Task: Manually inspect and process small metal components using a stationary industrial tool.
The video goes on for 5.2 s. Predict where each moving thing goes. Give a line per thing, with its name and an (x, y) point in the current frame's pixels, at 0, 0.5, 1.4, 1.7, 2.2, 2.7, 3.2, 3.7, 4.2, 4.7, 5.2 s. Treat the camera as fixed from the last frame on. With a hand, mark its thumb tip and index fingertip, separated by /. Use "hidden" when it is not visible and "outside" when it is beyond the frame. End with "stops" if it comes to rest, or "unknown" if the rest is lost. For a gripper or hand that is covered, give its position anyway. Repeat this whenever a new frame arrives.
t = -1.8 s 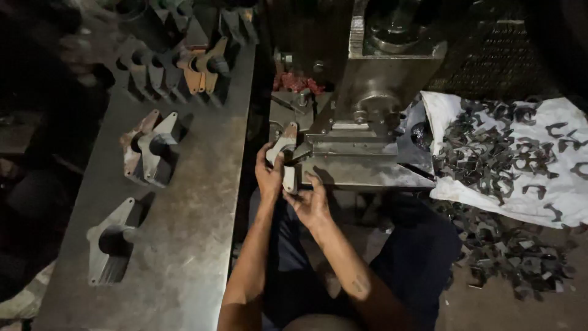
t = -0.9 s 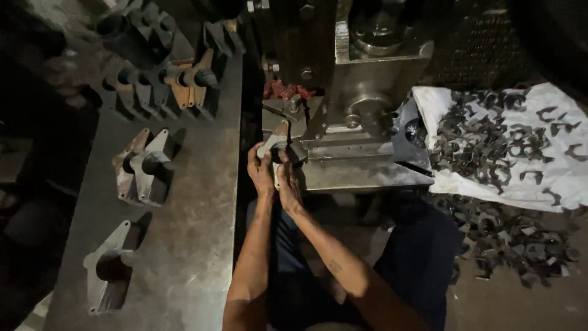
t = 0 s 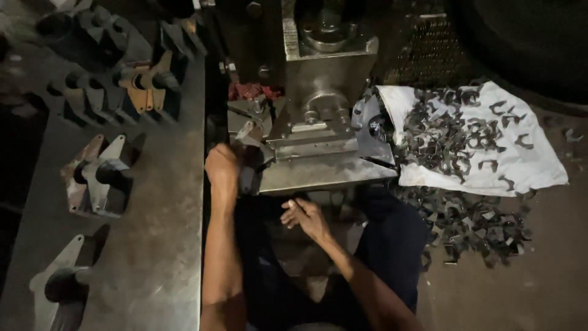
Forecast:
grey metal plate with rusty tip: (239, 146) (286, 164) (289, 151) (290, 152) (307, 153) (320, 153) (312, 148) (302, 152) (381, 144) hidden hidden
rusty curved metal plate: hidden (230, 158) (230, 158) (230, 158) (230, 158) (230, 158) (230, 158) (227, 158) (240, 153) (292, 157) (293, 151)
left hand: (231, 147)/(229, 154) (287, 158)/(287, 169) (291, 169)/(289, 171) (290, 170)/(288, 170) (296, 160)/(300, 145) (304, 159)/(303, 152) (232, 157)/(203, 153) (220, 167)/(214, 173) (238, 154)/(230, 161) (292, 149)/(292, 160) (290, 159)/(288, 163)
right hand: (292, 202)/(284, 206) (304, 179)/(297, 191) (305, 162)/(301, 177) (307, 161)/(301, 176) (330, 157)/(319, 156) (320, 166)/(312, 162) (326, 161)/(318, 157) (315, 161)/(328, 139) (363, 147)/(362, 145) (310, 158)/(304, 171) (310, 156)/(303, 171)

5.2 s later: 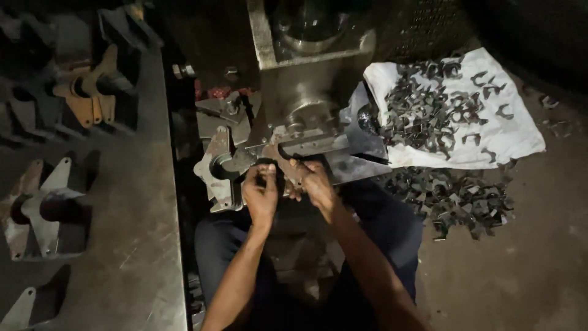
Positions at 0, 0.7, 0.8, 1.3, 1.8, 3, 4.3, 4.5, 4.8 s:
rusty curved metal plate: (275, 154) (295, 159) (288, 170) (292, 150) (286, 151) hidden hidden hidden hidden
grey curved metal plate: (205, 169) (205, 169) (205, 169) (205, 169) (200, 160) (272, 162) (293, 156) (287, 157) (299, 148)
left hand: (272, 166)/(270, 169) (274, 156)/(275, 153) (275, 164)/(275, 164) (249, 164)/(249, 155) (188, 175)/(185, 180) (271, 170)/(266, 177) (217, 168)/(196, 158) (203, 175)/(197, 172) (193, 176)/(191, 181)
right hand: (294, 160)/(288, 176) (326, 155)/(312, 144) (331, 172)/(317, 163) (307, 163)/(301, 153) (305, 156)/(320, 133) (295, 163)/(289, 167) (312, 167)/(305, 162) (311, 163)/(309, 154) (322, 147)/(326, 136)

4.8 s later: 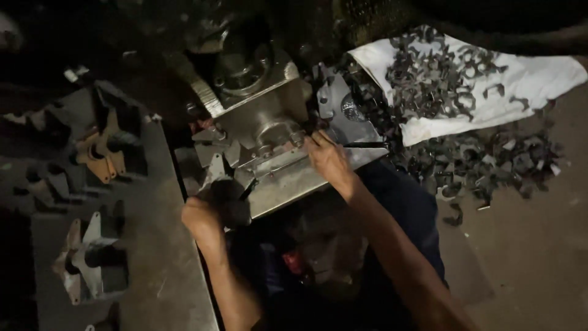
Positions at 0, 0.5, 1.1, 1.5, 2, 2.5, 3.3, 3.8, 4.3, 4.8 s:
reddish curved metal plate: (211, 187) (274, 185) (276, 175) (291, 166) (291, 157) (284, 156) (399, 64) hidden hidden hidden
grey curved metal plate: hidden (211, 194) (211, 194) (211, 194) (211, 194) (211, 194) (216, 186) (268, 167) (268, 168) (282, 158)
left hand: (204, 200)/(204, 205) (272, 179)/(274, 185) (269, 173)/(271, 181) (285, 175)/(271, 162) (275, 171)/(277, 163) (219, 197)/(202, 194) (218, 196)/(212, 202) (269, 167)/(276, 177) (270, 178)/(270, 180) (276, 171)/(271, 159)
right hand: (307, 145)/(307, 134) (345, 140)/(335, 137) (291, 172)/(288, 181) (312, 155)/(301, 167) (299, 174)/(293, 176) (301, 162)/(294, 160) (365, 115)/(357, 123) (289, 172)/(289, 189) (287, 169)/(288, 183) (312, 154)/(300, 157)

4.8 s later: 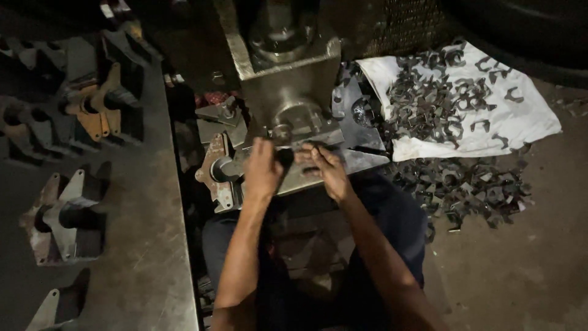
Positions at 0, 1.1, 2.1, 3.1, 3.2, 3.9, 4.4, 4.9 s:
rusty metal plate with grey tip: (206, 172) (206, 172) (269, 174) (291, 156) (294, 150) (291, 148) (288, 149) (298, 143)
left hand: (275, 161)/(273, 149) (209, 173)/(191, 174) (268, 171)/(268, 180) (287, 163)/(277, 148) (286, 160)/(282, 149) (251, 169)/(251, 163) (202, 178)/(196, 180) (204, 182)/(197, 189)
right hand: (316, 150)/(302, 152) (309, 160)/(299, 158) (376, 123)/(357, 126) (326, 149)/(307, 160) (322, 151)/(308, 153) (314, 162)/(304, 154) (309, 162)/(301, 156) (322, 143)/(321, 130)

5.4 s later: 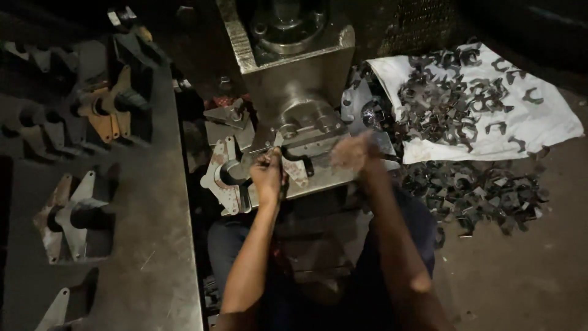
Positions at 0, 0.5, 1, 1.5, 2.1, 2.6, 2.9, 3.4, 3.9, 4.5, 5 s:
rust-speckled metal plate: (281, 163) (283, 162) (302, 158) (298, 156) (294, 154) (335, 159) hidden hidden hidden hidden hidden
grey curved metal plate: (212, 177) (212, 177) (212, 177) (212, 177) (212, 177) (246, 186) (285, 164) (284, 161) (299, 152) stops
left hand: (277, 152)/(277, 166) (277, 165)/(275, 170) (286, 166)/(287, 145) (282, 167)/(282, 157) (219, 177)/(205, 195) (242, 181)/(236, 181) (281, 155)/(282, 168) (280, 156)/(279, 169) (291, 164)/(288, 149) (282, 167)/(279, 155) (225, 177)/(211, 178)
right hand: (369, 138)/(346, 157) (303, 169)/(297, 178) (331, 151)/(316, 158) (313, 165)/(304, 164) (313, 158)/(315, 141) (349, 143)/(348, 144) (340, 154)/(331, 159) (302, 169)/(300, 182) (329, 154)/(317, 156) (321, 163)/(309, 160) (321, 162)/(312, 160)

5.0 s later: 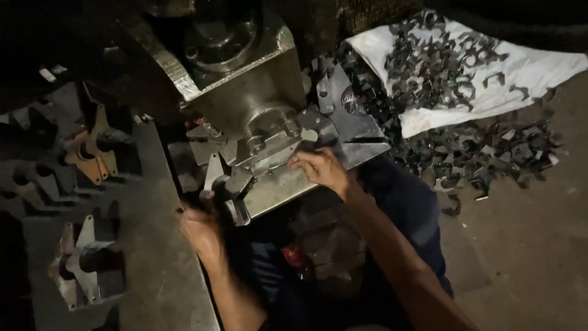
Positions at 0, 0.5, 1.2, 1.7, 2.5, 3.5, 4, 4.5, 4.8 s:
grey and rust metal plate: (210, 183) (208, 181) (207, 184) (262, 160) (262, 166) (282, 158) (281, 153) (278, 155) (296, 142)
left hand: (211, 195)/(198, 198) (215, 186)/(208, 203) (210, 188)/(205, 192) (268, 168)/(272, 180) (262, 179)/(257, 175) (254, 179)/(253, 175) (221, 178)/(216, 176) (215, 185)/(199, 197) (217, 188)/(207, 205)
right hand: (302, 160)/(292, 161) (302, 145)/(310, 135) (315, 151)/(304, 174) (284, 171)/(279, 182) (288, 162)/(280, 174) (300, 167)/(290, 163) (305, 164)/(293, 161) (302, 152)/(307, 138) (322, 142)/(313, 136)

